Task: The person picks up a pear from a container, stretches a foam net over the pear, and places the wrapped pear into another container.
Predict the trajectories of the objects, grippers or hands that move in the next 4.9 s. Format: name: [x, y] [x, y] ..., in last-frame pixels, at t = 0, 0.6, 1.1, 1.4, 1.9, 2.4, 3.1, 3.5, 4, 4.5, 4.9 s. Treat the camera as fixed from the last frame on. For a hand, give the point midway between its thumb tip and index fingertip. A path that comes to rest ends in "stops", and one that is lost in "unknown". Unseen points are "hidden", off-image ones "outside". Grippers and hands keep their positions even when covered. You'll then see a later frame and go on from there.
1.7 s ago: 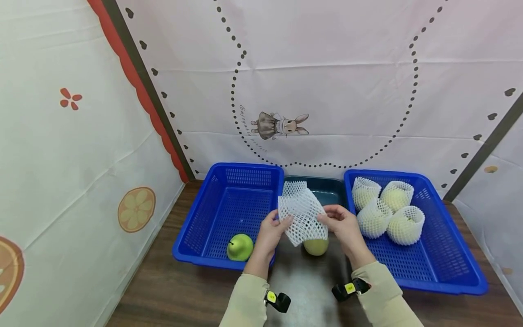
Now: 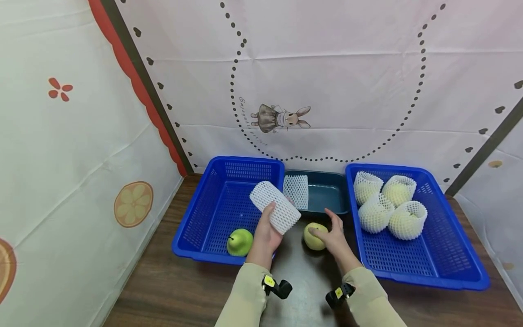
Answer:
pale yellow pear: [315, 236] [316, 234] [310, 228] [304, 228] [300, 224] [301, 219] [299, 213] [300, 208] [297, 206] [300, 202] [299, 201]
white foam net: [275, 206] [271, 205] [267, 204] [268, 204] [274, 199] [289, 205] [296, 199] [301, 197] stops
left hand: [265, 198] [258, 195] [258, 196] [257, 195] [270, 198] [287, 208] [284, 205] [286, 204] [280, 198] [284, 203] [284, 204]
right hand: [306, 218] [304, 234] [300, 221] [298, 223] [297, 218] [297, 206] [299, 206] [301, 204] [299, 205] [301, 205] [304, 204]

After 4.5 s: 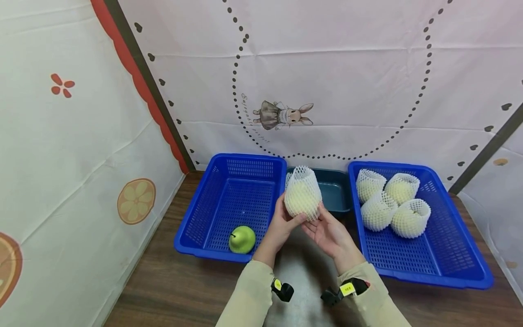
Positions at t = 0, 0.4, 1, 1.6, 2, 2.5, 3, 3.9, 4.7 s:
pale yellow pear: [302, 200] [302, 199] [306, 201] [362, 199] [386, 240] [381, 247] [383, 248] [390, 249] [390, 249]
white foam net: [302, 193] [302, 194] [308, 196] [364, 192] [383, 235] [379, 243] [381, 247] [390, 249] [390, 249]
left hand: [286, 200] [286, 202] [288, 203] [285, 200] [285, 199] [284, 199] [285, 199] [291, 206] [231, 231]
right hand: [303, 203] [306, 202] [295, 194] [349, 192] [367, 232] [367, 239] [369, 241] [337, 214] [344, 217]

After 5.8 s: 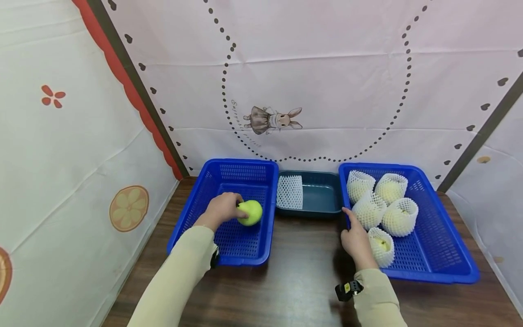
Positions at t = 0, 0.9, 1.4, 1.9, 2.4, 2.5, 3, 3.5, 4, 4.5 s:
green pear: [249, 213] [280, 195] [294, 202] [309, 215] [314, 235] [314, 238] [311, 238] [310, 242] stops
left hand: [236, 209] [262, 194] [277, 195] [296, 205] [303, 224] [303, 227] [300, 230] [280, 205] [261, 229] [260, 230]
right hand: [334, 218] [334, 217] [334, 217] [334, 217] [334, 217] [334, 217] [334, 217] [335, 217] [322, 189] [289, 190]

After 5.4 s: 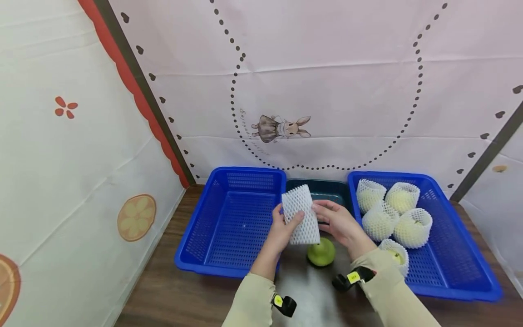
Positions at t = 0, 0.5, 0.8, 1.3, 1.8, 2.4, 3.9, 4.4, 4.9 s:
green pear: [321, 252] [321, 252] [321, 252] [321, 252] [319, 251] [318, 243] [301, 228] [302, 223] [301, 219]
white foam net: [300, 214] [310, 227] [313, 222] [284, 218] [272, 217] [273, 215] [291, 215] stops
left hand: [280, 206] [291, 215] [289, 214] [275, 207] [259, 203] [261, 203] [283, 212] stops
right hand: [302, 203] [311, 212] [313, 208] [313, 213] [306, 240] [305, 241] [299, 218] stops

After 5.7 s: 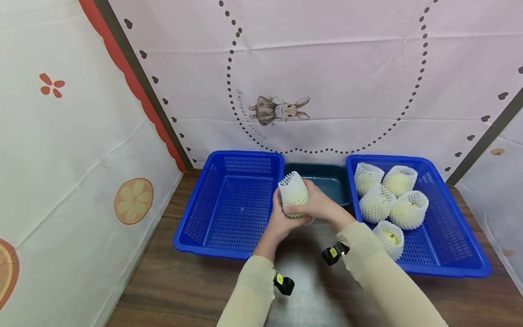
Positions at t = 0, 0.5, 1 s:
green pear: [295, 199] [349, 185] [433, 215]
white foam net: [294, 194] [350, 179] [433, 210]
right hand: [284, 192] [333, 179] [409, 198]

